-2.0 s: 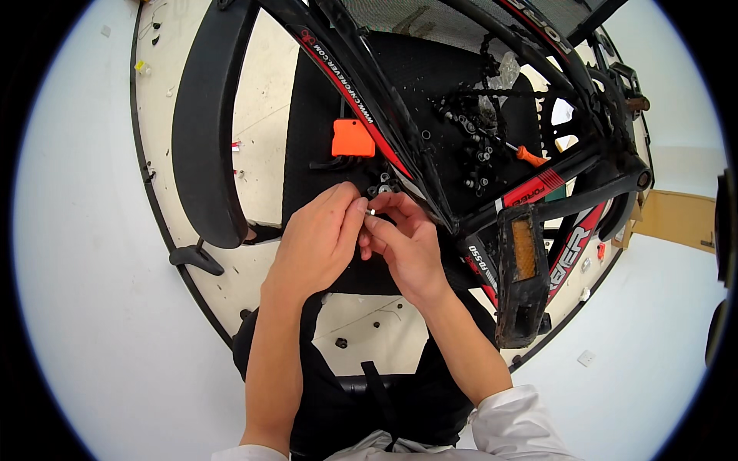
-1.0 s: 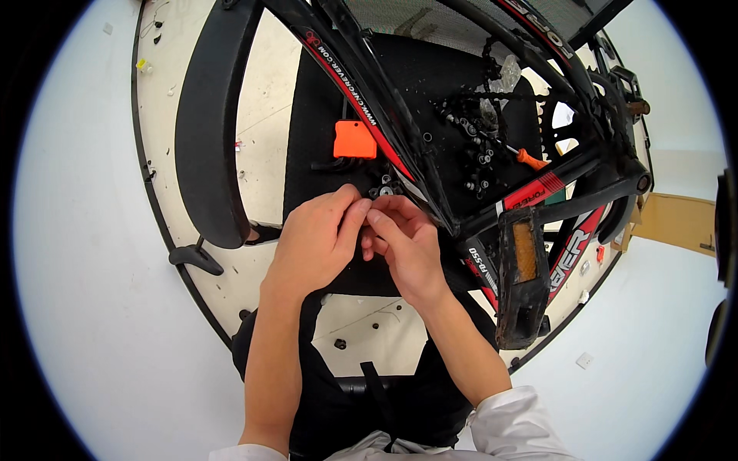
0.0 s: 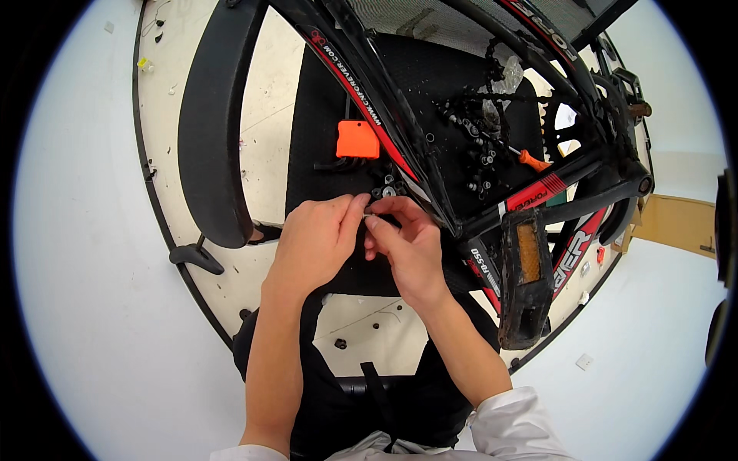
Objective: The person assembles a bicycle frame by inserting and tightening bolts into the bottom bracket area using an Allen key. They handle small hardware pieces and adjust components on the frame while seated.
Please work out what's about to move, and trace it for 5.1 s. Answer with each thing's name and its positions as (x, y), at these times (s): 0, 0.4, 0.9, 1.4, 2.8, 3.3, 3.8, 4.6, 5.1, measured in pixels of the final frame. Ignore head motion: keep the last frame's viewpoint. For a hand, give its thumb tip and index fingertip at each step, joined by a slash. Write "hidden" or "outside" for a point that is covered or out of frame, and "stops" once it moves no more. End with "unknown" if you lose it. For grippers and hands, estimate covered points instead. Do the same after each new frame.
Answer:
right hand: (370, 220)/(369, 209) (385, 208)/(369, 204) (368, 218)/(363, 210) stops

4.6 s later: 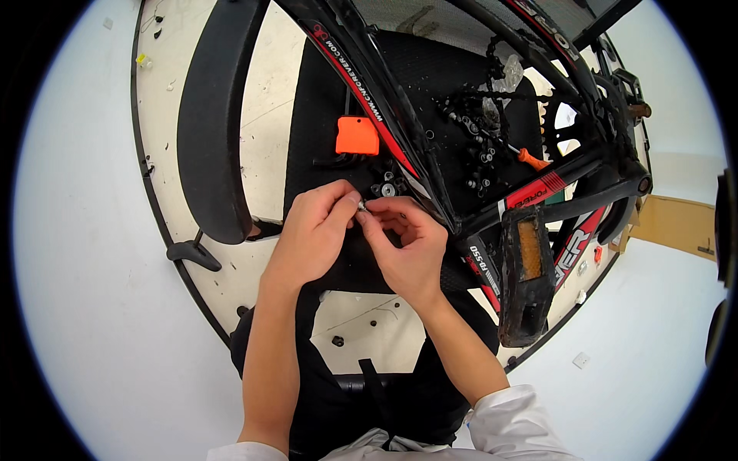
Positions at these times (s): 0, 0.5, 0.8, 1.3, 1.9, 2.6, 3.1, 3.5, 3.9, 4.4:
black disc brake caliper: (387, 187) (387, 187) (387, 187) (387, 187) (387, 187) (387, 187) (388, 194) (447, 254) (502, 314) (523, 241)
small metal bolt: (362, 206) (368, 207) (368, 209) (364, 207) (369, 212) (360, 239) hidden hidden hidden hidden
left hand: (352, 195)/(353, 208) (364, 194)/(366, 212) (363, 196)/(362, 212) (355, 202)/(350, 209) (361, 205)/(359, 210) (356, 193)/(350, 201) (384, 201)/(360, 196) (379, 218)/(366, 203) (454, 328)/(450, 305) (504, 257)/(503, 227)
right hand: (365, 216)/(368, 204) (368, 218)/(369, 204) (367, 219)/(366, 204) (367, 216)/(368, 205) (364, 218)/(366, 206) (352, 248)/(358, 235) (500, 265)/(492, 262) (490, 222)/(497, 215) (490, 220)/(494, 208) (520, 216)/(506, 209)

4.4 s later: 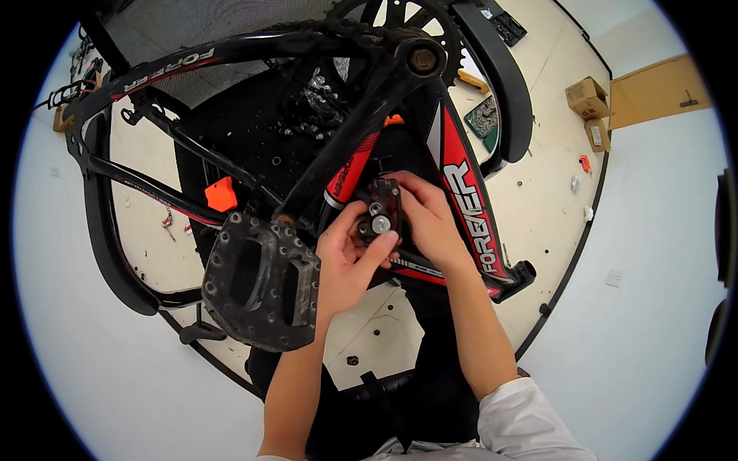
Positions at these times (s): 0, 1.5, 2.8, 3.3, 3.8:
black disc brake caliper: (382, 214) (401, 214) stops
left hand: (390, 236)/(383, 204) (387, 234)/(385, 226) (392, 246)/(391, 221) (390, 234)/(387, 209) (397, 246)/(392, 223)
right hand: (393, 184)/(378, 185) (406, 210)/(379, 189) (410, 201)/(382, 185) stops

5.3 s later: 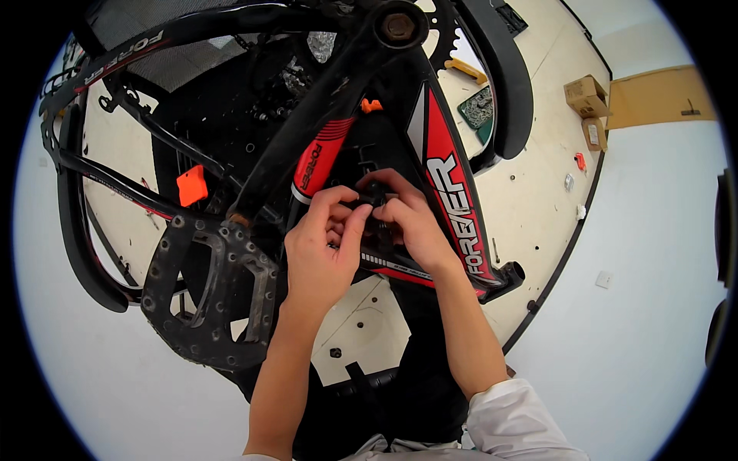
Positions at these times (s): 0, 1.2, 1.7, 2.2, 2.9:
black disc brake caliper: (375, 210) (346, 229) (341, 239) (361, 218) (364, 208)
small metal bolt: hidden hidden (424, 183) (379, 228) (381, 215)
left hand: (367, 214)/(356, 197) (350, 242)/(348, 191) (312, 221)/(340, 190) (349, 221)/(351, 184) (372, 233)/(355, 182)
right hand: (382, 203)/(367, 183) (368, 181)/(379, 171) (417, 197)/(424, 187) (378, 238)/(385, 232) (384, 222)/(390, 227)

